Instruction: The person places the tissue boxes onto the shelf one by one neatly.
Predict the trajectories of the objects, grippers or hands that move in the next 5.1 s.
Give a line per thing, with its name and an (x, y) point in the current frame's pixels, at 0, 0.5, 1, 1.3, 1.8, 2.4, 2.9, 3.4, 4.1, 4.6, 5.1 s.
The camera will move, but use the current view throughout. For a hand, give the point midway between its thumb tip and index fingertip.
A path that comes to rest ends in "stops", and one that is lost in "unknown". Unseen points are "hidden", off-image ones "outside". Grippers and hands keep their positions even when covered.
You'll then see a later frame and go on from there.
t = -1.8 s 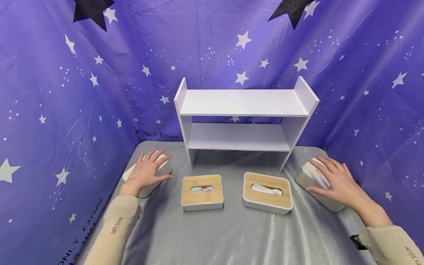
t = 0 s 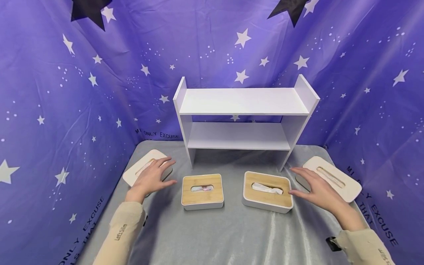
left hand: (178, 172) (180, 174) (182, 179) (183, 181) (184, 185) (184, 187) (185, 189) (185, 191) (185, 194) stops
right hand: (294, 182) (290, 182) (287, 183) (283, 184) (277, 186) (270, 188) (266, 189) (260, 187) (252, 190) (246, 191) (235, 196)

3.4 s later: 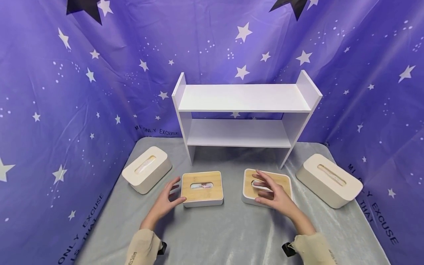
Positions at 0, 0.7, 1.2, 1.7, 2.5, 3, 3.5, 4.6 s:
left hand: (185, 188) (185, 191) (185, 193) (185, 194) (185, 196) (187, 196) (188, 197) (189, 193)
right hand: (260, 185) (252, 188) (246, 190) (235, 194) (227, 198) (225, 200) (225, 200) (228, 196)

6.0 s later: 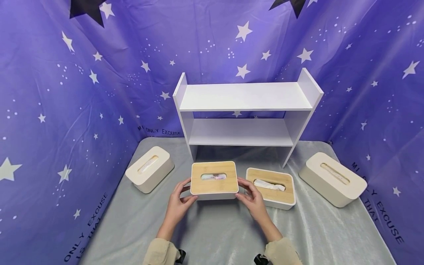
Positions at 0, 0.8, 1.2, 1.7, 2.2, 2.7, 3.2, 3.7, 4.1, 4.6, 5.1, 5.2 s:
white tissue box with bamboo lid: (214, 180) (216, 179) (217, 179) (218, 179) (219, 178) (220, 175) (219, 169) (220, 161) (220, 155) (219, 150) (219, 145) (219, 144)
left hand: (197, 188) (199, 187) (199, 187) (200, 187) (201, 186) (202, 183) (201, 176) (201, 167) (202, 161) (201, 156) (201, 150) (201, 149)
right hand: (240, 189) (243, 188) (244, 188) (245, 189) (246, 188) (246, 184) (246, 178) (246, 169) (247, 162) (246, 157) (246, 151) (246, 150)

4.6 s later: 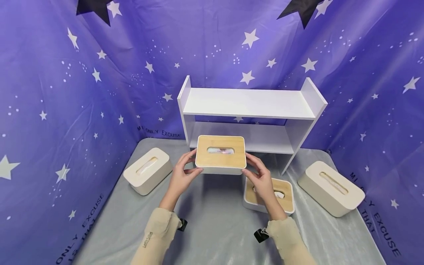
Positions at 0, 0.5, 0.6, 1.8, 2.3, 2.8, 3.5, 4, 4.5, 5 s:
white tissue box with bamboo lid: (221, 154) (221, 149) (221, 148) (218, 145) (217, 144) (217, 142) (215, 140) (214, 138) stops
left hand: (203, 159) (203, 153) (203, 153) (202, 148) (201, 147) (199, 146) (197, 145) stops
right hand: (248, 163) (248, 156) (248, 156) (243, 150) (243, 149) (241, 148) (239, 147) stops

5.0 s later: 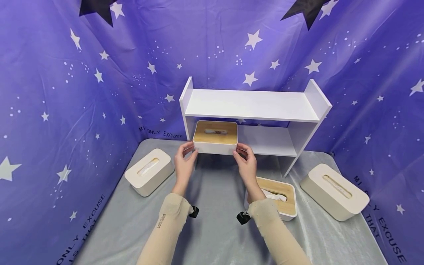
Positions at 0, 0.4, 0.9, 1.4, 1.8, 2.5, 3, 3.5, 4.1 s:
left hand: (197, 147) (197, 148) (199, 148) (199, 149) (200, 150) (204, 154) (208, 156) (212, 158) (217, 162)
right hand: (239, 148) (237, 147) (236, 147) (235, 148) (235, 149) (236, 151) (236, 154) (237, 158) (240, 164)

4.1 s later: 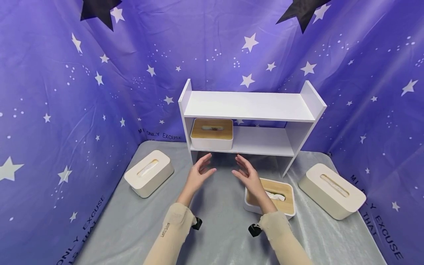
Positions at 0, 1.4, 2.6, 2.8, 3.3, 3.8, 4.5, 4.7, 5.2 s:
left hand: (216, 162) (235, 181) (246, 192) (247, 193) (249, 196) stops
right hand: (239, 164) (261, 176) (276, 181) (279, 182) (288, 183) (295, 185) (299, 192) (298, 193) (298, 197)

